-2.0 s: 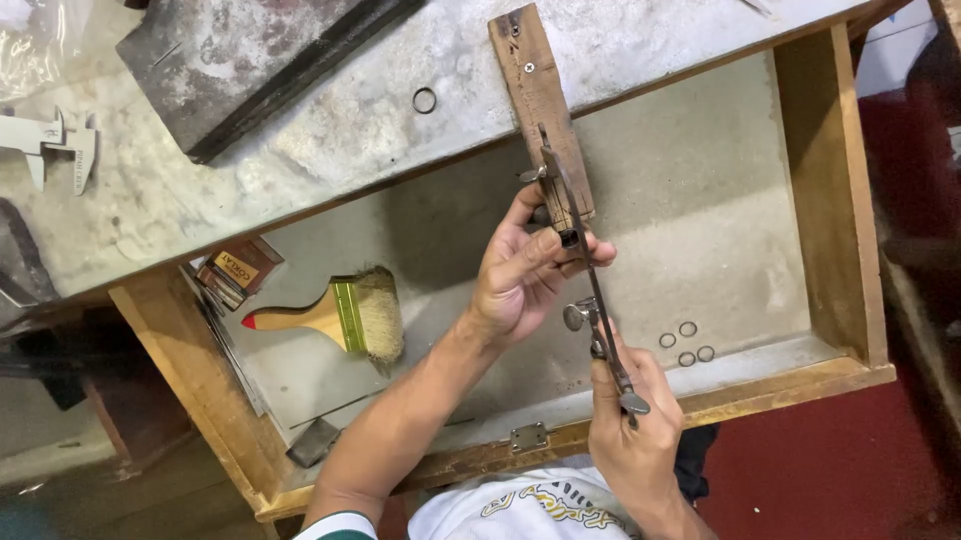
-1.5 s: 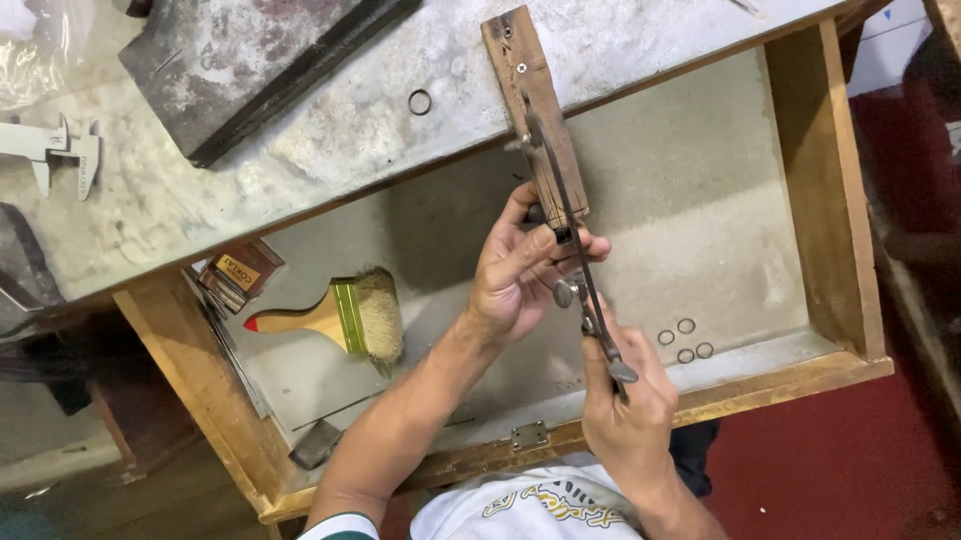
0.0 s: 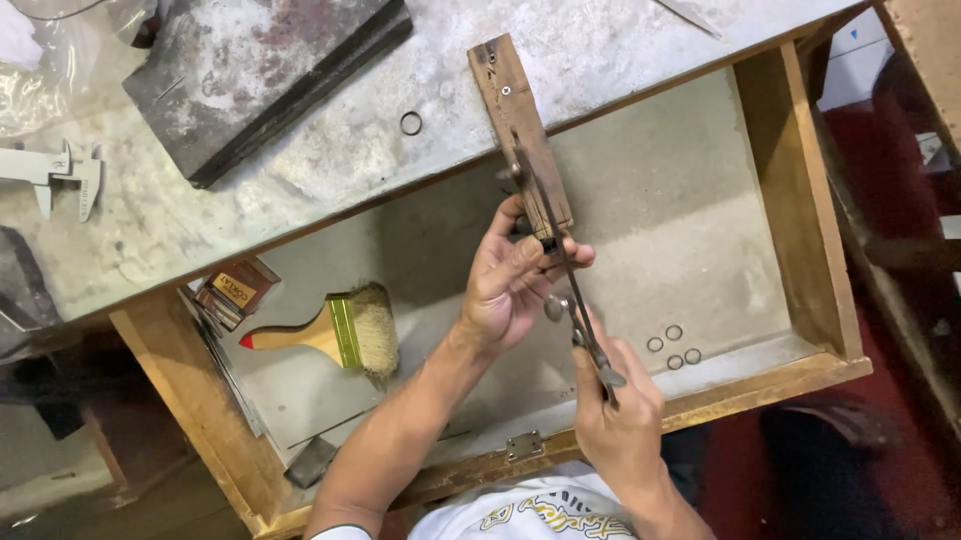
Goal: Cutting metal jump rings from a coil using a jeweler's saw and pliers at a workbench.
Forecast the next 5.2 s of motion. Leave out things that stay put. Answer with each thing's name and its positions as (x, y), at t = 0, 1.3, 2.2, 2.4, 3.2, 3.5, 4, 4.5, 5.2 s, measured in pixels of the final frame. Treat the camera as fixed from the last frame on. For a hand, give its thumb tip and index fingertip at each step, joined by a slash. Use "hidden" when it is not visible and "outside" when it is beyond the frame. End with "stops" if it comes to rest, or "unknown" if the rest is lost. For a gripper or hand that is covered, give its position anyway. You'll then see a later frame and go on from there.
jeweler's saw with black handle: (568, 274) (560, 255) (572, 286) (565, 266) (573, 285) (569, 284) (563, 273) (572, 289) (577, 321)
left hand: (535, 246)/(533, 204) (537, 248)/(534, 206) (537, 248)/(536, 202) (534, 245)/(536, 202) (537, 247)/(536, 201) (535, 247)/(534, 204) (538, 246)/(539, 200) (542, 257)/(524, 191) (544, 307)/(555, 296)
right hand: (577, 356)/(584, 313) (569, 340)/(581, 297) (586, 373)/(597, 329) (576, 356)/(583, 313) (588, 375)/(597, 331) (583, 373)/(591, 326) (576, 360)/(589, 315) (587, 379)/(599, 334) (586, 395)/(598, 361)

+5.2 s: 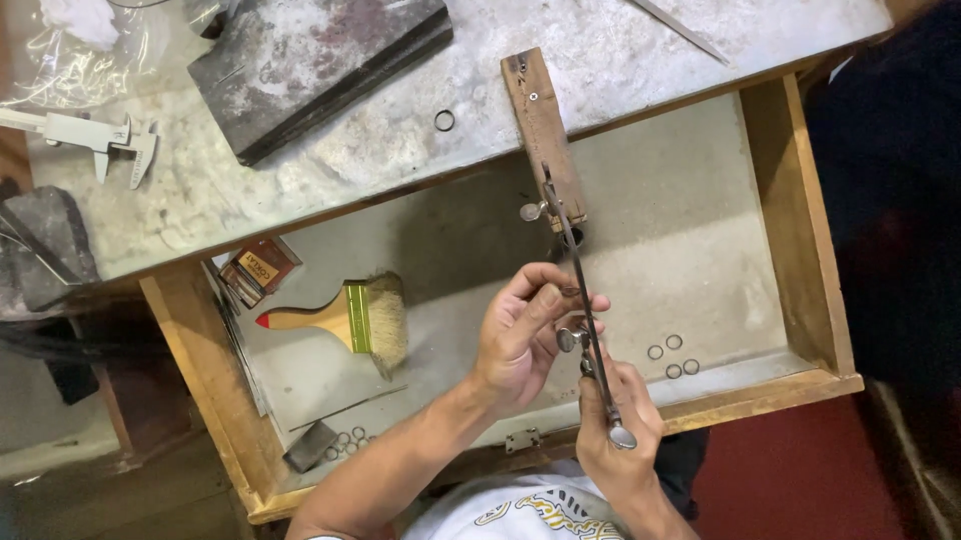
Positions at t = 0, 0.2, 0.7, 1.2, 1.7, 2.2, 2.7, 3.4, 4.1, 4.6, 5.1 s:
jeweler's saw with black handle: (586, 307) (574, 312) (564, 318) (763, 303) (745, 307) stops
small metal ring: (444, 120) (444, 120) (444, 120) (444, 120) (444, 120) (444, 120) (444, 120) (444, 120) (444, 120) (444, 120) (464, 167)
small metal ring: (569, 293) (574, 300) (574, 298) (571, 301) (599, 317) (618, 358) (613, 368) (608, 378) (596, 365) (598, 376) (599, 385)
left hand: (556, 293)/(566, 285) (558, 304)/(564, 304) (569, 308)/(563, 316) (555, 300)/(569, 306) (594, 325)/(594, 322) (611, 363)/(616, 358) (610, 371)/(611, 370) (600, 380)/(602, 375) (590, 370)/(592, 367) (470, 190)/(451, 161) (459, 171)/(455, 185)
right hand: (588, 383)/(602, 349) (586, 383)/(599, 352) (585, 382)/(598, 355) (693, 409)/(729, 379) (723, 386)/(757, 363) (627, 372)/(628, 359) (620, 375)/(619, 363) (618, 381)/(617, 377) (607, 374)/(606, 366) (612, 403)/(614, 401) (607, 389)/(603, 386)

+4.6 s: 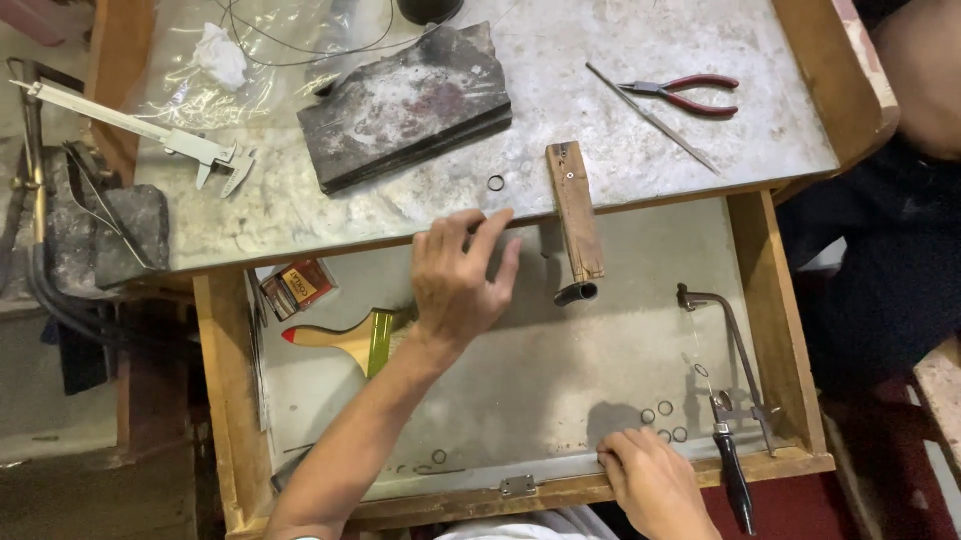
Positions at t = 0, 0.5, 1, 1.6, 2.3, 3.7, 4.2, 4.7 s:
small metal ring: (495, 183) (507, 221) (606, 389) (621, 405) (628, 424) (628, 418) (629, 436) (625, 412)
small metal ring: (600, 417) (599, 428) (614, 390) (626, 404) (632, 422) (633, 416) (632, 433) (630, 410)
left hand: (514, 237)/(504, 211) (508, 220)/(504, 230) (604, 410)/(600, 394) (621, 425)/(617, 405) (620, 430)/(625, 417) (624, 429)/(625, 413) (621, 438)/(631, 424) (622, 418)/(625, 407)
right hand: (605, 457)/(606, 457) (607, 432)/(602, 430) (620, 393)/(625, 389) (624, 413)/(634, 393) (634, 411)/(640, 405) (633, 419)/(635, 399) (631, 420)/(640, 414) (623, 409)/(638, 394)

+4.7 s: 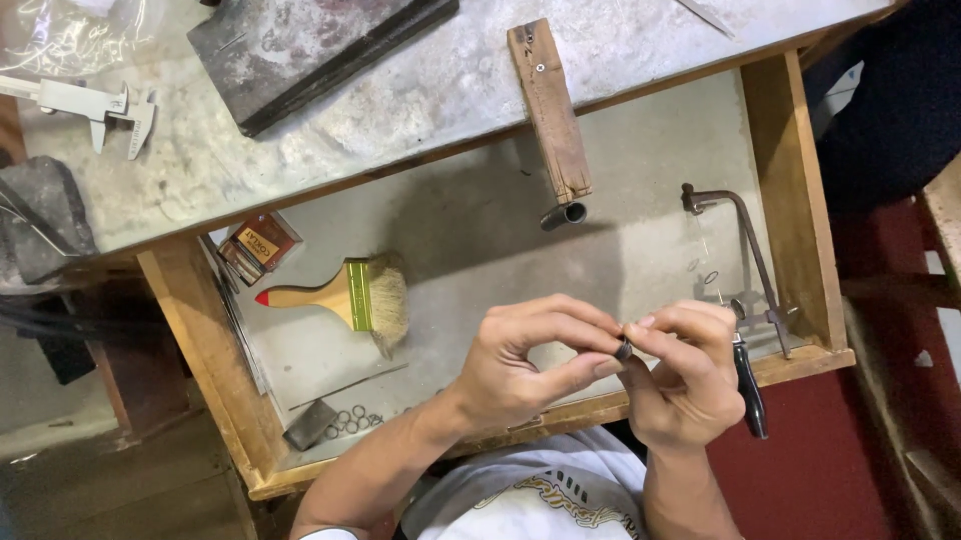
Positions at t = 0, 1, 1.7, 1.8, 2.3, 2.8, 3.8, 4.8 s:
small metal ring: (622, 351) (513, 231) (418, 100) stops
small metal ring: (626, 351) (655, 320) hidden hidden hidden hidden hidden hidden
left hand: (617, 364)/(619, 351) (514, 247)/(511, 240) (428, 109)/(412, 93) (441, 123)/(430, 97) (547, 229)/(576, 210) (554, 212)/(563, 187) (555, 215)/(556, 195) (557, 210)/(554, 186)
right hand: (620, 347)/(635, 329) (656, 338)/(660, 316) (591, 279)/(610, 247) (569, 244)/(602, 209) (564, 234)/(590, 229) (560, 231)/(581, 204) (570, 221)/(581, 203) (568, 214)/(584, 198)

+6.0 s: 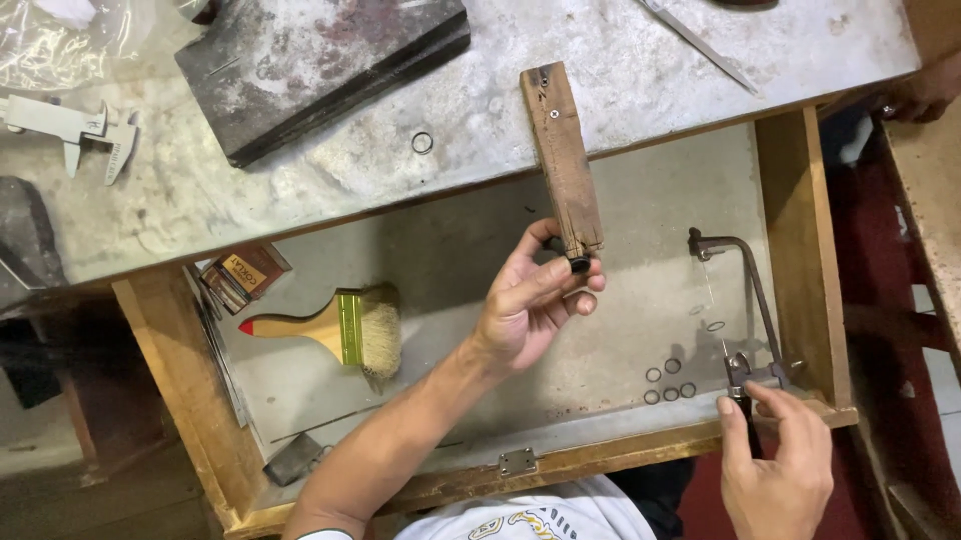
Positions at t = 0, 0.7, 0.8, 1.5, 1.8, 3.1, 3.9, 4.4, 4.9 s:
jeweler's saw with black handle: (742, 333) (743, 334) (742, 335) (747, 327) (818, 348) (604, 295) (614, 295) (598, 299) (584, 297)
right hand: (726, 398)/(750, 389) (724, 402)/(748, 389) (726, 397)/(751, 385) (726, 396)/(747, 389) (719, 410)/(735, 406) (601, 354)/(605, 317) (599, 362)/(610, 322) (592, 365)/(603, 325) (587, 363)/(601, 326)

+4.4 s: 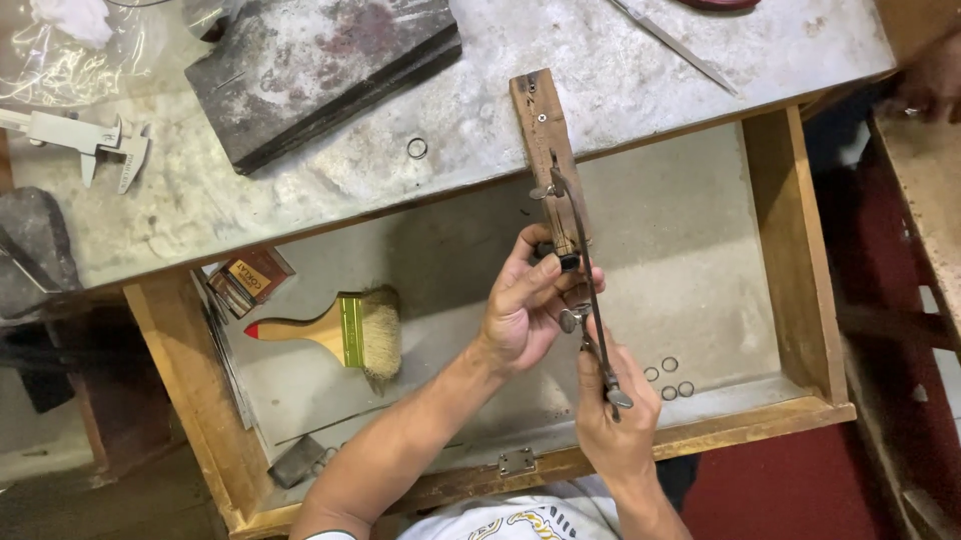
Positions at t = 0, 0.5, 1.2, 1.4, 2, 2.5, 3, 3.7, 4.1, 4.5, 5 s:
jeweler's saw with black handle: (590, 297) (577, 295) (582, 295) (579, 295) (582, 296) (584, 296) (589, 296) (585, 292) (590, 303) (589, 297) (581, 255)
right hand: (583, 360)/(593, 321) (579, 359)/(590, 322) (578, 364)/(595, 319) (575, 362)/(592, 320) (576, 366)/(595, 323) (579, 364)/(595, 322) (581, 365)/(596, 323) (578, 360)/(593, 318) (580, 373)/(595, 330) (582, 361)/(592, 318) (576, 334)/(587, 291)

